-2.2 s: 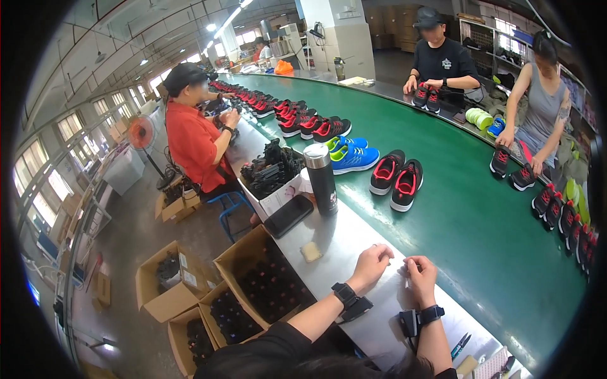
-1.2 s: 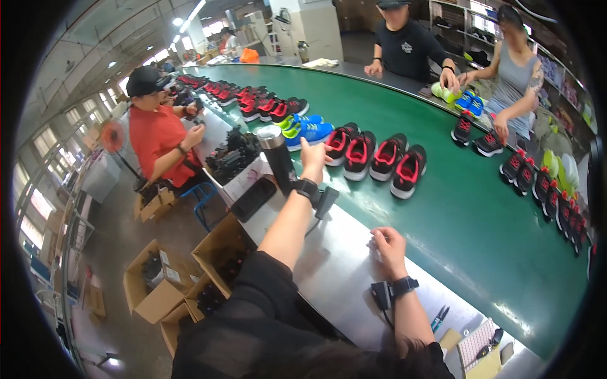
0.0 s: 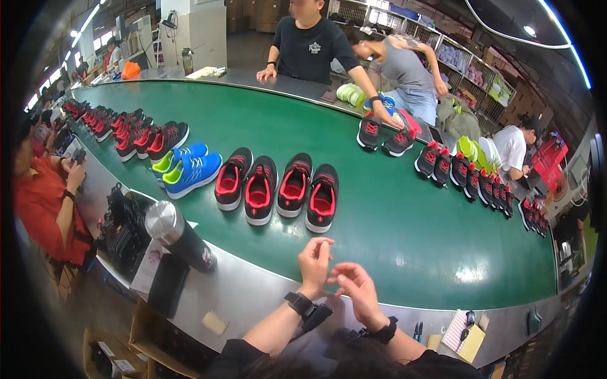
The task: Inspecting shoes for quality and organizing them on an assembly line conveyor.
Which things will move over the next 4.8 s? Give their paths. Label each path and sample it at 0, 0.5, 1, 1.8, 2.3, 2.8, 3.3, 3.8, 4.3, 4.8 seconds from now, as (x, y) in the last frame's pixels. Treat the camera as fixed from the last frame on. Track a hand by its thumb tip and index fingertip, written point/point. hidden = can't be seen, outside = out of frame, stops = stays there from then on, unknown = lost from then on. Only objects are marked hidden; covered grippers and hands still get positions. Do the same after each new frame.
left hand: (329, 243)/(333, 243) (343, 255)/(347, 258) (352, 260)/(353, 265) (367, 259)/(367, 261) (373, 257)/(374, 260) (377, 263)/(378, 265) (377, 267)/(378, 272) (383, 264)/(381, 268) stops
right hand: (338, 277)/(335, 267) (381, 155)/(396, 150) (379, 159)/(391, 148) (280, 142)/(266, 133) (252, 146)/(246, 134) (382, 194)/(381, 187) (397, 182)/(392, 179) (395, 180)/(389, 176) (394, 177)/(388, 174) (388, 175)/(382, 171)

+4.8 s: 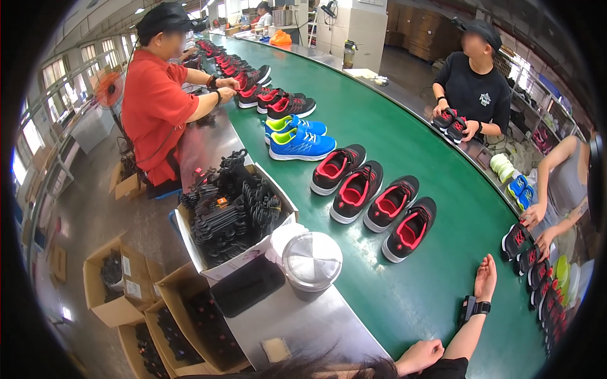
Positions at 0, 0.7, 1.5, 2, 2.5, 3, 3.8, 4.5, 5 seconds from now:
black and red sneaker: (513, 242) (513, 242) (513, 242) (513, 242) (514, 234) (477, 290) (465, 313) (472, 321) (485, 318)
black and red sneaker: (526, 259) (526, 259) (526, 259) (526, 259) (532, 248) (475, 328) (473, 337) (484, 334) (495, 331)
left hand: (442, 348)/(438, 351) (445, 345)/(440, 350) (446, 350)/(439, 350) (446, 362)/(442, 362) (441, 368)/(438, 368) (432, 323)/(424, 307) (444, 327)/(439, 308) (438, 333)/(451, 328) (445, 351)/(458, 320)
right hand: (493, 260)/(489, 254) (489, 254)/(486, 248) (484, 249)/(486, 242) (506, 242)/(518, 247) (503, 240)/(513, 242) (508, 337)/(511, 331) (480, 342)/(484, 331) (477, 354)/(476, 338) (476, 360)/(498, 339)

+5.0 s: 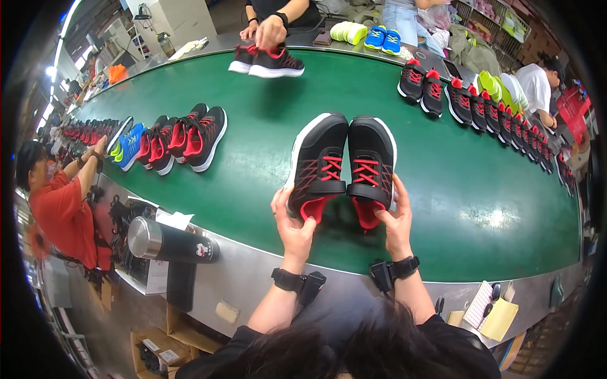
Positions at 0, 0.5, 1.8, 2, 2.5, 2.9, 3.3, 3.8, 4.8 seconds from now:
black and red sneaker: (317, 166) (325, 167) (311, 177) (295, 155) (248, 153) stops
black and red sneaker: (372, 169) (382, 168) (354, 171) (335, 150) (285, 151) stops
left hand: (315, 218)/(297, 184) (322, 217)/(300, 188) (301, 208)/(297, 196) (301, 208)/(293, 206) (309, 203)/(317, 204) (337, 203)/(342, 205) (350, 207)/(353, 209) (368, 215)/(371, 217) (381, 207)/(383, 213)
right hand: (379, 210)/(392, 175) (384, 206)/(409, 177) (321, 214)/(333, 192) (305, 186)/(315, 163) (333, 258)/(335, 227) (357, 273)/(360, 257) (358, 286)/(365, 261) (360, 292)/(368, 261) (373, 289)/(373, 259)

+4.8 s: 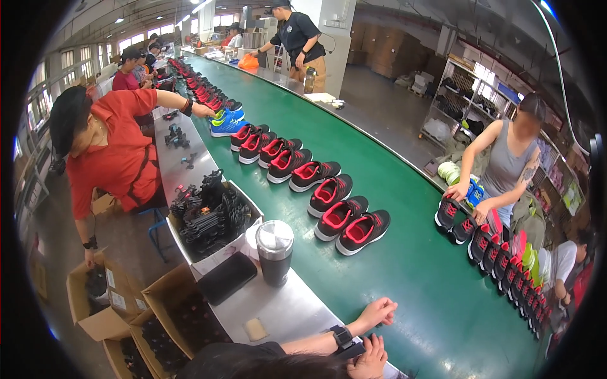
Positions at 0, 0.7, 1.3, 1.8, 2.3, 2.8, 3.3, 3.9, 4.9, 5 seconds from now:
black and red sneaker: (446, 213) (446, 213) (446, 213) (443, 204) (441, 241) (435, 300) (428, 283) (436, 291) (410, 284) (410, 283)
black and red sneaker: (463, 228) (463, 228) (463, 228) (460, 221) (416, 275) (423, 329) (441, 301) (452, 297) (432, 288) (433, 286)
left hand: (396, 303)/(393, 309) (398, 305)/(397, 312) (384, 305)/(385, 309) (391, 319)/(390, 323) (386, 308)/(381, 301) (402, 313)/(399, 296) (388, 309)/(393, 292) (389, 318)/(401, 299) (391, 308)/(384, 296) (389, 308)/(381, 296)
right hand: (352, 358)/(368, 337) (348, 364)/(370, 342) (433, 248)/(443, 243) (439, 219)/(452, 226) (442, 286)/(447, 276) (414, 344)/(412, 344) (437, 322)/(431, 312) (434, 325)/(455, 311) (400, 315)/(411, 302) (401, 313)/(412, 300)

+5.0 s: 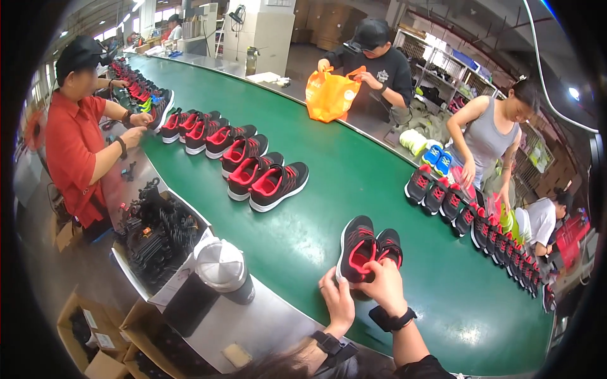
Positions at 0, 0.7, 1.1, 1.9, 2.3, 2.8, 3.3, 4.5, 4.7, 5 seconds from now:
black and red sneaker: (357, 249) (299, 203) stops
black and red sneaker: (388, 250) (328, 216) stops
black and red sneaker: (418, 185) (418, 185) (418, 185) (410, 193) (421, 261) (398, 289) (392, 276) (394, 270) (390, 267) (388, 248)
black and red sneaker: (434, 197) (434, 197) (434, 197) (431, 194) (423, 299) (410, 314) (424, 285) (420, 278) (419, 269) (411, 262)
left hand: (341, 280)/(331, 269) (374, 289)/(372, 290) (376, 299)/(375, 301) (388, 310)/(383, 313) (356, 289)/(346, 284) (382, 302)/(373, 282) (371, 294)/(379, 285) (387, 303)/(375, 281) (382, 301)/(371, 283) (376, 301)/(364, 292)
right hand: (357, 284)/(367, 268) (358, 285)/(366, 263) (409, 234)/(415, 225) (416, 209)/(423, 206) (448, 273)/(450, 259) (402, 326)/(415, 326) (422, 309)/(411, 300) (412, 307)/(430, 285) (389, 302)/(397, 283) (391, 267)/(402, 254)

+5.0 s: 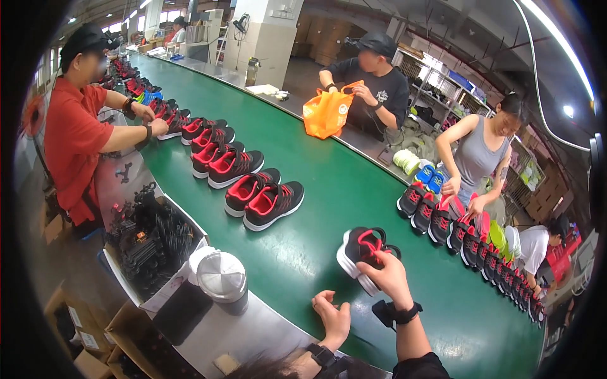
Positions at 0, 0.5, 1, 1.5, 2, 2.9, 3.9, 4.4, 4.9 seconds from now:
black and red sneaker: (358, 250) (283, 230) stops
black and red sneaker: (381, 265) (331, 251) stops
black and red sneaker: (411, 199) (411, 199) (411, 199) (411, 199) (419, 216) (418, 310) (436, 307) (433, 301) (412, 296)
black and red sneaker: (423, 213) (423, 213) (423, 213) (423, 213) (426, 214) (423, 324) (446, 310) (449, 301) (416, 305)
left hand: (345, 304)/(332, 293) (360, 308)/(360, 306) (368, 326)/(370, 324) (375, 335)/(376, 333) (381, 332)/(382, 331) (390, 320)/(383, 306) (401, 331)/(402, 314) (392, 330)/(405, 308) (392, 317)/(380, 301)
right hand: (359, 267)/(372, 256) (350, 282)/(351, 262) (403, 218)/(409, 211) (408, 225)/(415, 222) (409, 229)/(416, 223) (433, 305)/(436, 294) (447, 326)/(434, 319) (444, 326)/(462, 306) (427, 323)/(424, 314)

